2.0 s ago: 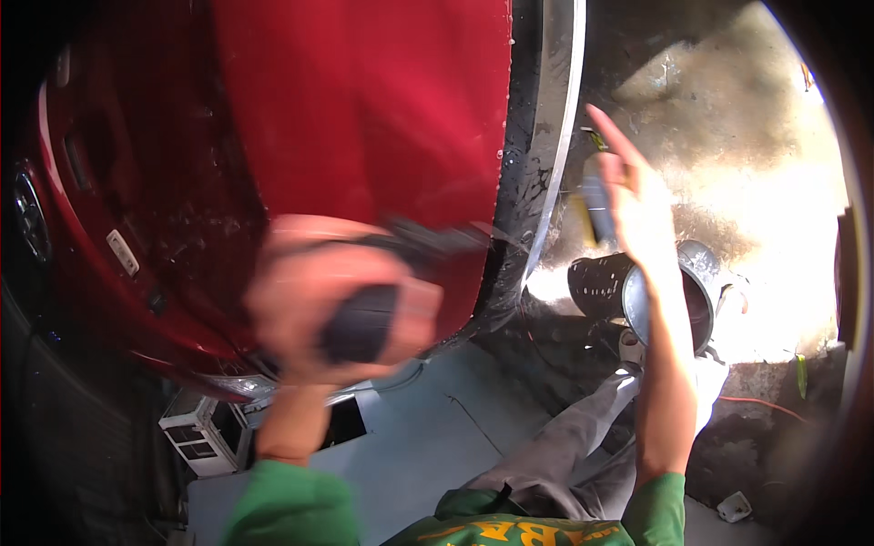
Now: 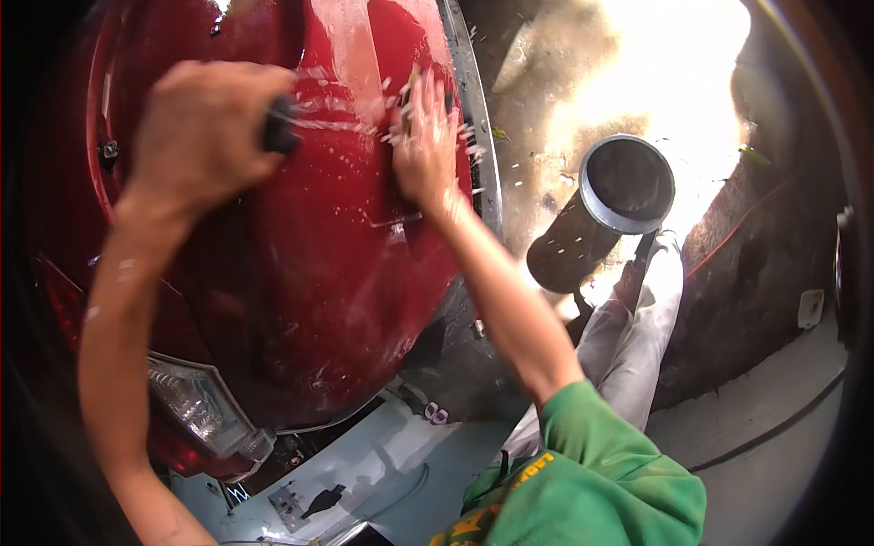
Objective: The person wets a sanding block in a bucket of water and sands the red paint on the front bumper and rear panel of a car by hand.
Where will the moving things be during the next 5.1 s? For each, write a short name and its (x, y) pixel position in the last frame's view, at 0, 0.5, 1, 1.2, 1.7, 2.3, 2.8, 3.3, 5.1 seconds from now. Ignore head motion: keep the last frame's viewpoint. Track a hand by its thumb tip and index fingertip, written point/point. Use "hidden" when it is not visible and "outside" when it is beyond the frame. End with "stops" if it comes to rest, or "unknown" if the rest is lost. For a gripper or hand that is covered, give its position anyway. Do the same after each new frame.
dark wet cloth: (279, 126) (82, 246) (25, 323) (31, 314) (30, 304) (29, 284) (26, 309) (24, 321) (31, 286)
black sandpaper sheet: (417, 98) (426, 168) (408, 267) (498, 281) (504, 206) (401, 99) (401, 152) (423, 238) (455, 314)
thin yellow-edged sanding block: (410, 93) (420, 162) (403, 262) hidden hidden hidden (390, 147) (418, 233) hidden
right hand: (385, 142)/(415, 95) (408, 205)/(429, 162) (398, 294)/(414, 249) (500, 289)/(499, 268) (492, 234)/(514, 203) (396, 142)/(410, 107) (396, 199)/(417, 150) (415, 269)/(438, 221) (455, 328)/(448, 299)

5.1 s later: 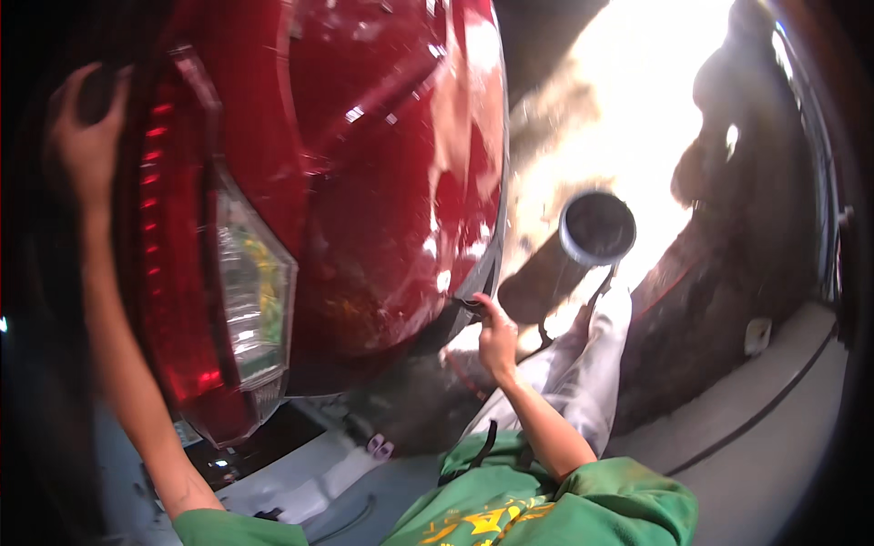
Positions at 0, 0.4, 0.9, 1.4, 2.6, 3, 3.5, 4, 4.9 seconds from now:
dark wet cloth: (96, 93) (138, 103) (463, 135) (584, 307) (552, 293) (560, 314) (561, 306) (562, 304) hidden
black sandpaper sheet: (470, 306) (436, 331) (680, 266) (708, 229) hidden hidden hidden hidden (594, 230)
left hand: (115, 70)/(92, 63) (145, 96)/(125, 86) (467, 151)/(443, 116) (597, 292)/(585, 296) (560, 276)/(549, 285) (563, 298)/(552, 306) (567, 292)/(554, 300) (569, 291)/(556, 299) (579, 224)/(566, 218)
right hand: (468, 318)/(464, 293) (433, 314)/(436, 294) (684, 267)/(684, 244) (725, 241)/(720, 227) (599, 228)/(594, 221) (586, 224)/(583, 220) (597, 228)/(593, 224) (609, 229)/(606, 227) (593, 228)/(585, 227)

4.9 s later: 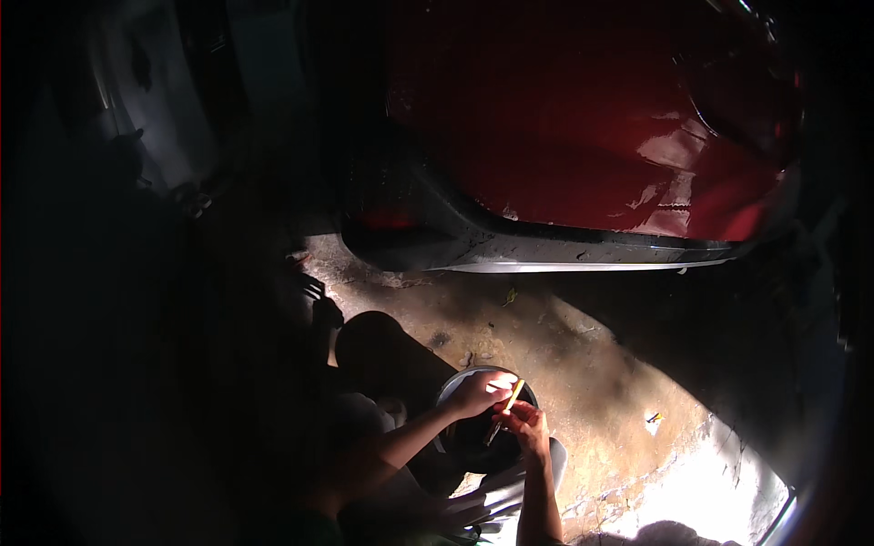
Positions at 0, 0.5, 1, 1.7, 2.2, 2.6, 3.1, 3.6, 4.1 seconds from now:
black sandpaper sheet: (503, 416) (507, 413) (523, 394) (525, 384) (554, 392) (547, 398) (533, 393) (534, 380) (531, 374)
thin yellow-edged sanding block: (511, 401) (518, 402) (522, 385) (516, 383) (507, 380) (512, 391) (520, 407) hidden hidden
left hand: (510, 393)/(512, 377) (520, 402)/(518, 391) (525, 386)/(522, 376) (516, 390)/(515, 385) (512, 386)/(522, 383) (502, 412)/(501, 397) (533, 404)/(539, 371) (518, 383)/(517, 366) (511, 377)/(514, 360)
right hand: (507, 414)/(504, 404) (512, 411)/(514, 406) (525, 395)/(521, 394) (537, 393)/(534, 381) (587, 395)/(582, 382) (552, 398)/(546, 386) (540, 392)/(539, 377) (552, 389)/(548, 371) (539, 395)/(552, 374)

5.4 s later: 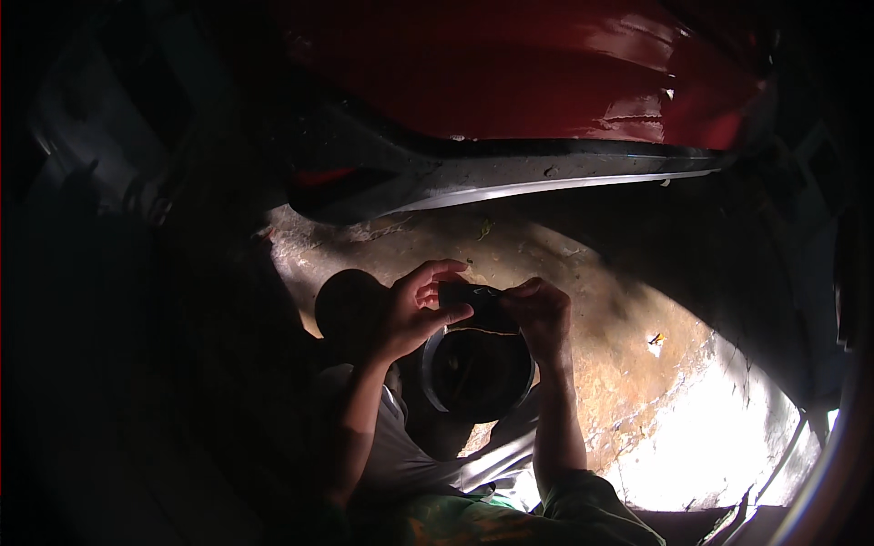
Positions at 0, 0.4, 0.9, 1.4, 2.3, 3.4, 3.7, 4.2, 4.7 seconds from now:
dark wet cloth: hidden hidden hidden hidden hidden (467, 325) (474, 345) (472, 233) (588, 84)
black sandpaper sheet: (479, 307) (475, 327) (483, 316) (473, 324) (482, 327) (495, 355) (510, 347) (528, 313) (513, 321)
left hand: (464, 293)/(458, 280) (466, 305)/(467, 299) (461, 297)/(458, 298) (457, 312)/(450, 309) (467, 317)/(471, 311) (452, 307)/(466, 310) (462, 315)/(479, 318) (500, 231)/(480, 219) (576, 92)/(594, 74)
right hand: (503, 299)/(508, 289) (498, 305)/(487, 295) (511, 301)/(509, 295) (500, 303)/(494, 297) (503, 320)/(503, 321) (502, 332)/(492, 328) (517, 316)/(500, 322) (552, 303)/(535, 296) (514, 313)/(510, 305)

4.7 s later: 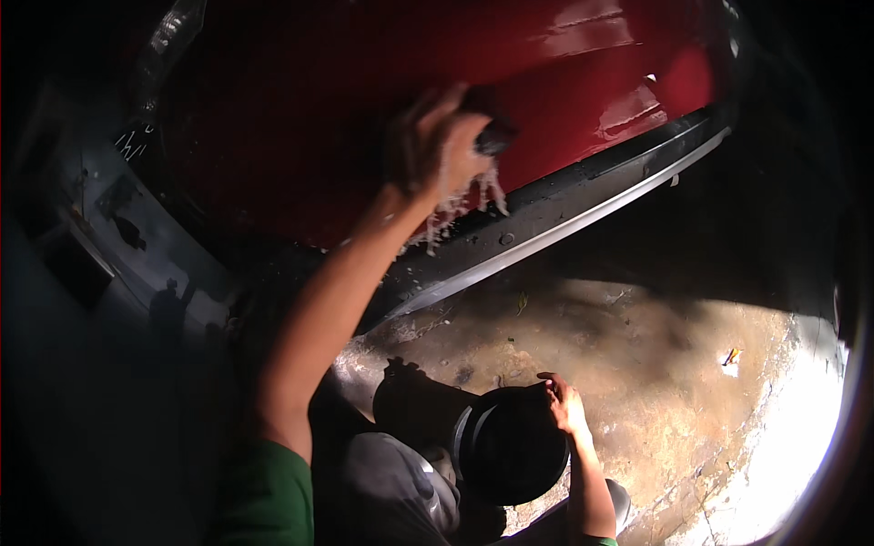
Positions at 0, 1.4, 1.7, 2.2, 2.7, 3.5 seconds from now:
dark wet cloth: (489, 131) (523, 399) (524, 399) (533, 397) (532, 418) (468, 444)
black sandpaper sheet: (546, 393) (526, 437) (527, 442) (526, 434) (543, 453) (505, 375)
left hand: (484, 145)/(486, 118) (504, 211)/(511, 150) (612, 147)/(630, 109) (433, 305)/(424, 264) (533, 391)/(548, 408) (473, 495)/(500, 410)
right hand: (545, 385)/(541, 377) (533, 397)/(522, 393) (521, 400)/(513, 395) (523, 398)/(520, 385) (546, 416)/(549, 399) (520, 404)/(518, 390)

